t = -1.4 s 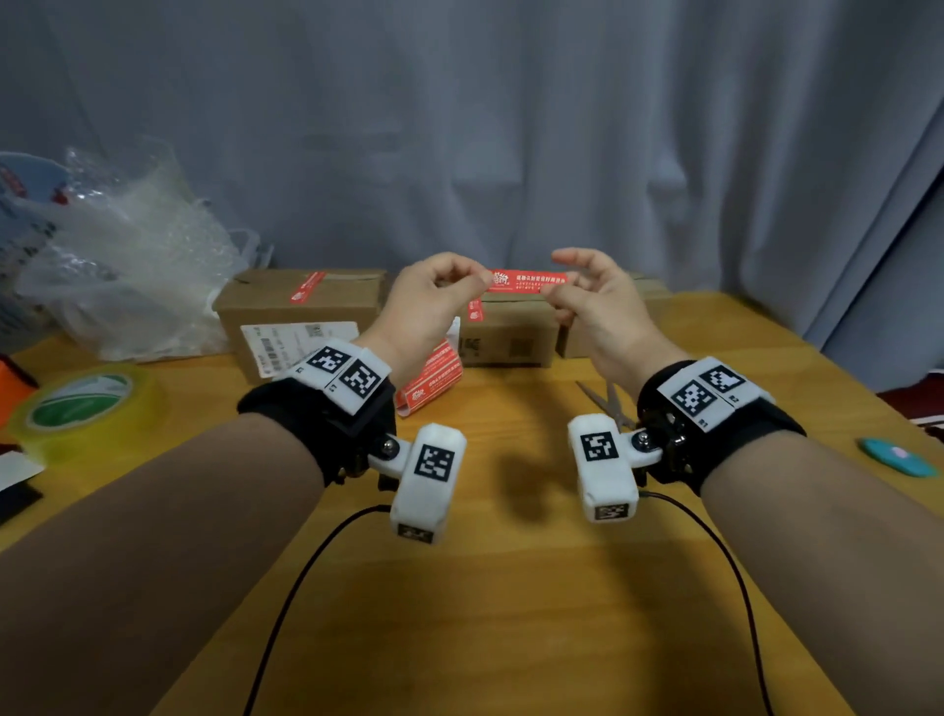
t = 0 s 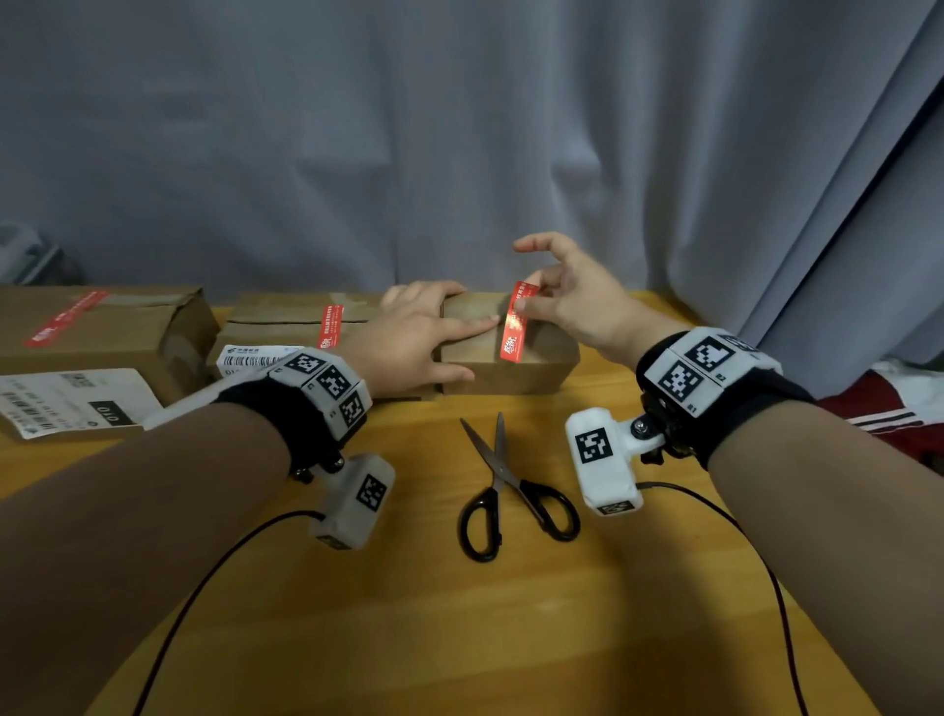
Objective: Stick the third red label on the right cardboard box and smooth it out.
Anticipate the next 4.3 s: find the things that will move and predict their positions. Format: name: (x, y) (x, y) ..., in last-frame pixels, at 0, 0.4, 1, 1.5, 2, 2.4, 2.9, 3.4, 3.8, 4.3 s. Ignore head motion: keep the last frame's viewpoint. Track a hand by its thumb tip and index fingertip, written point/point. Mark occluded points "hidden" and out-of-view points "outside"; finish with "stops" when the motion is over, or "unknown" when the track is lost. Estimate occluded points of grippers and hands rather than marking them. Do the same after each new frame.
red label sticker: (516, 322) (511, 324) (509, 327) (509, 324) (510, 333) (510, 332) (509, 332) (507, 329) (499, 312) (493, 305)
left hand: (475, 368)/(498, 311) (474, 374)/(497, 314) (473, 374)/(495, 314) (474, 375)/(496, 315) (472, 381)/(492, 322) (469, 377)/(491, 323) (470, 379)/(492, 323) (471, 372)/(486, 320) (471, 358)/(482, 314) (467, 347)/(476, 307)
right hand: (513, 307)/(512, 252) (505, 307)/(500, 251) (504, 328)/(491, 258) (497, 356)/(481, 250) (500, 317)/(502, 276) (492, 282)/(507, 298) (518, 293)/(507, 281) (502, 320)/(491, 284) (499, 355)/(488, 308) (493, 330)/(488, 324)

